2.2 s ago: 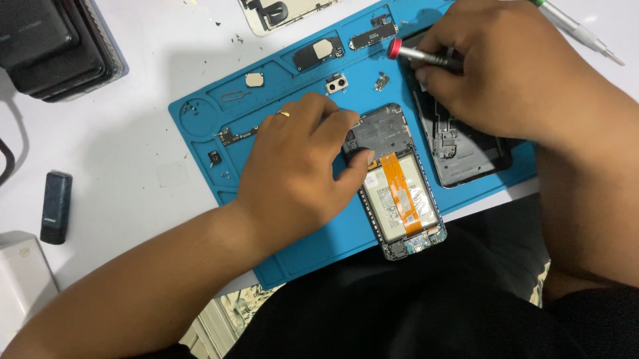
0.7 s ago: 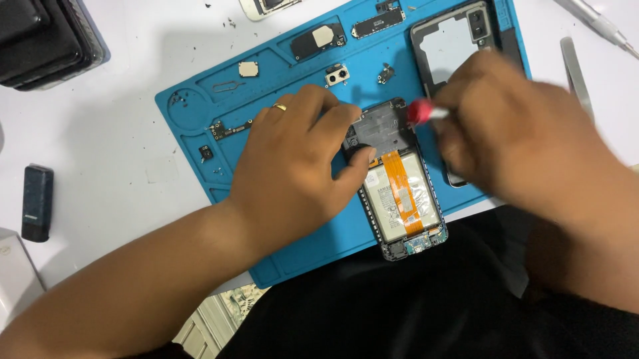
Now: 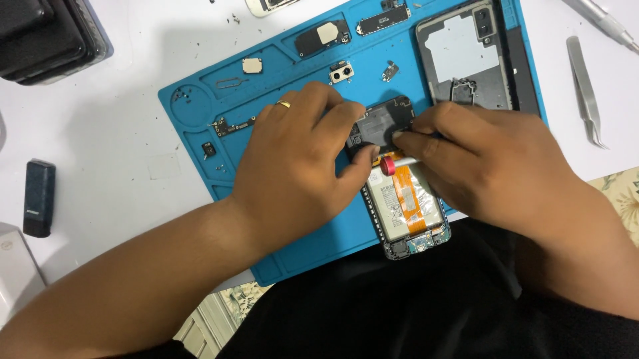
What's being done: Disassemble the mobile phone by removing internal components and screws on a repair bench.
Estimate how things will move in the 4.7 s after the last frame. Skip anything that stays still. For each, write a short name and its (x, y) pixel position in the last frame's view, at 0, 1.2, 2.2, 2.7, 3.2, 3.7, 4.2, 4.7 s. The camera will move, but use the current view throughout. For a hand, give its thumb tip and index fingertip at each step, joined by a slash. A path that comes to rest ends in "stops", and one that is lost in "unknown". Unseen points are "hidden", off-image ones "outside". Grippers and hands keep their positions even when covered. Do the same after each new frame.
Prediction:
red-capped precision screwdriver: (407, 162) (487, 140) (440, 144) (420, 147) (454, 140) (436, 142) (419, 143) (444, 130)
right hand: (412, 155)/(401, 137) (457, 144)/(547, 104) (418, 156)/(429, 156) (446, 152)/(436, 147) (445, 141)/(465, 110) (450, 153)/(443, 140) (420, 157)/(430, 130) (436, 155)/(440, 99)

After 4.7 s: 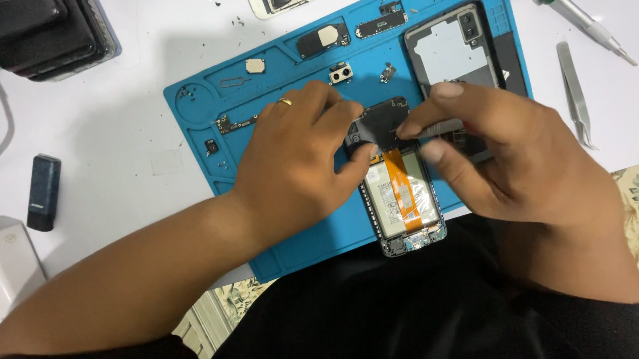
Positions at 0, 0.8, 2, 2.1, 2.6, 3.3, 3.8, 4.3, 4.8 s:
red-capped precision screwdriver: (441, 128) hidden hidden hidden hidden hidden (615, 107) (559, 144) (582, 143)
left hand: (371, 151)/(360, 112) (372, 152)/(358, 115) (370, 150)/(356, 116) (369, 151)/(355, 116) (368, 149)/(356, 115) (350, 149)/(357, 113) stops
right hand: (434, 153)/(437, 97) (447, 156)/(418, 148) (437, 152)/(416, 151) (419, 159)/(418, 153) (437, 148)/(415, 145) (415, 152)/(420, 139) (574, 100)/outside (529, 139)/outside (542, 131)/outside

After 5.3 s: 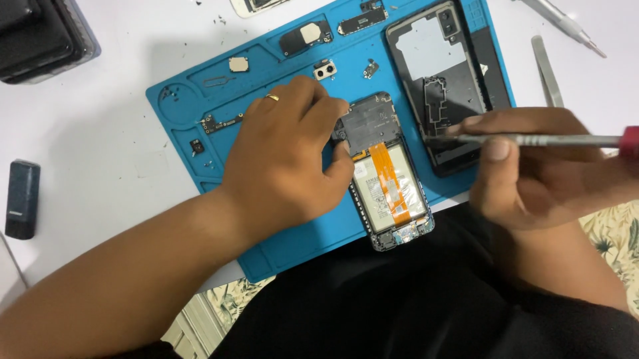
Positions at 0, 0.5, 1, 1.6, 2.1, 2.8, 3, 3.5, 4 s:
red-capped precision screwdriver: (544, 141) (488, 125) (495, 102) (488, 172) (490, 171) (492, 174) (494, 174) (495, 170) (512, 145)
tiny screw: (425, 138) hidden hidden (369, 139) (371, 135) (376, 131) (376, 130) (373, 129) (405, 121)
left hand: (343, 145)/(344, 111) (375, 162)/(367, 131) (353, 148)/(355, 145) (359, 122)/(361, 147) (361, 121)/(361, 147) (363, 120)/(372, 139) (363, 119)/(374, 139) (358, 115)/(380, 133) (351, 114)/(364, 116)
right hand: (504, 134)/outside (455, 121)/(487, 92) (472, 100)/(566, 66) (444, 159)/(521, 167) (444, 160)/(504, 134) (431, 156)/(436, 124) (432, 155)/(437, 121) (434, 153)/(446, 121) (499, 135)/(629, 164)

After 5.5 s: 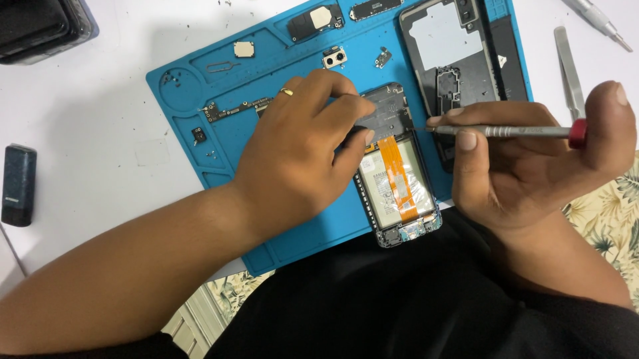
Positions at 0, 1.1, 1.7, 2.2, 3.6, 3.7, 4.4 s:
red-capped precision screwdriver: (507, 132) (448, 139) (433, 130) (459, 128) (475, 134) hidden hidden
right hand: (479, 133)/(607, 99) (430, 141)/(469, 126) (438, 136)/(447, 109) (453, 142)/(474, 96) (431, 133)/(419, 133) (454, 141)/(435, 116) (449, 143)/(428, 133)

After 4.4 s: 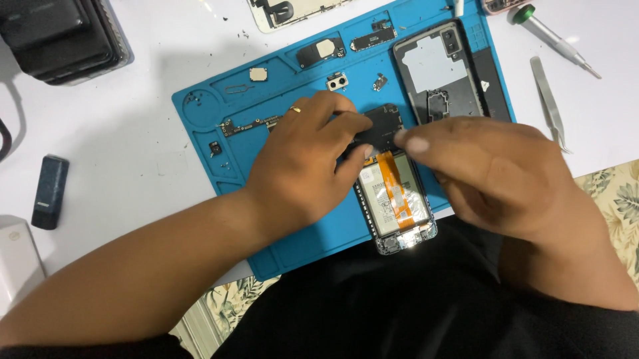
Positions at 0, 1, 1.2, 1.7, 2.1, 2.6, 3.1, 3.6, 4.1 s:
red-capped precision screwdriver: hidden (503, 138) (603, 92) (568, 105) (582, 104) (569, 98) (439, 103) (414, 92) (308, 157)
left hand: (367, 150)/(364, 127) (366, 149)/(368, 125) (366, 147)/(369, 123) (368, 147)/(372, 121) (368, 146)/(371, 121) (336, 133)/(360, 97) (334, 115)/(345, 82) (313, 92)/(326, 69) (164, 82)/(235, 49)
right hand: (438, 150)/(417, 139) (470, 133)/(563, 113) (571, 88)/(562, 77) (524, 102)/outside (541, 98)/outside (525, 91)/(515, 81) (412, 117)/(523, 47) (384, 101)/(463, 27) (320, 160)/(310, 152)

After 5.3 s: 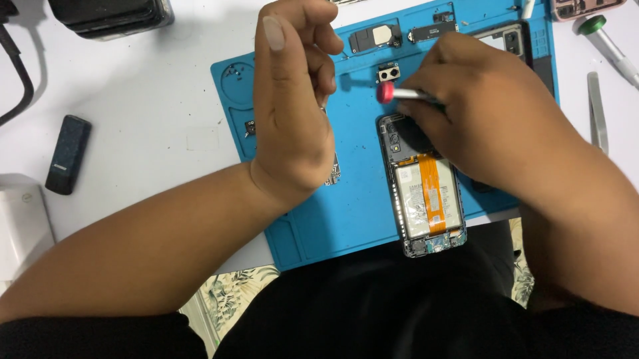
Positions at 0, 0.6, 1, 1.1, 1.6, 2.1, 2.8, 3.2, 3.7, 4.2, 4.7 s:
red-capped precision screwdriver: (409, 95) (399, 94) (383, 97) (384, 98) (386, 124) (390, 121) (408, 113) (393, 141) (408, 106) (388, 123) (388, 131)
left hand: (274, 40)/(333, 14) (282, 40)/(338, 20) (286, 39)/(336, 23) (286, 38)/(337, 23) (293, 37)/(342, 20) (299, 34)/(345, 21) (303, 33)/(346, 22) (308, 35)/(347, 22) (310, 35)/(347, 22) (313, 35)/(347, 24) (316, 35)/(349, 24)
right hand: (407, 108)/(409, 101) (404, 112)/(422, 108) (405, 102)/(425, 105) (413, 101)/(425, 102) (417, 123)/(403, 117) (415, 120)/(402, 115) (417, 124)/(400, 116) (409, 135)/(399, 126) (413, 112)/(428, 98) (398, 116)/(398, 111) (400, 115)/(395, 116)

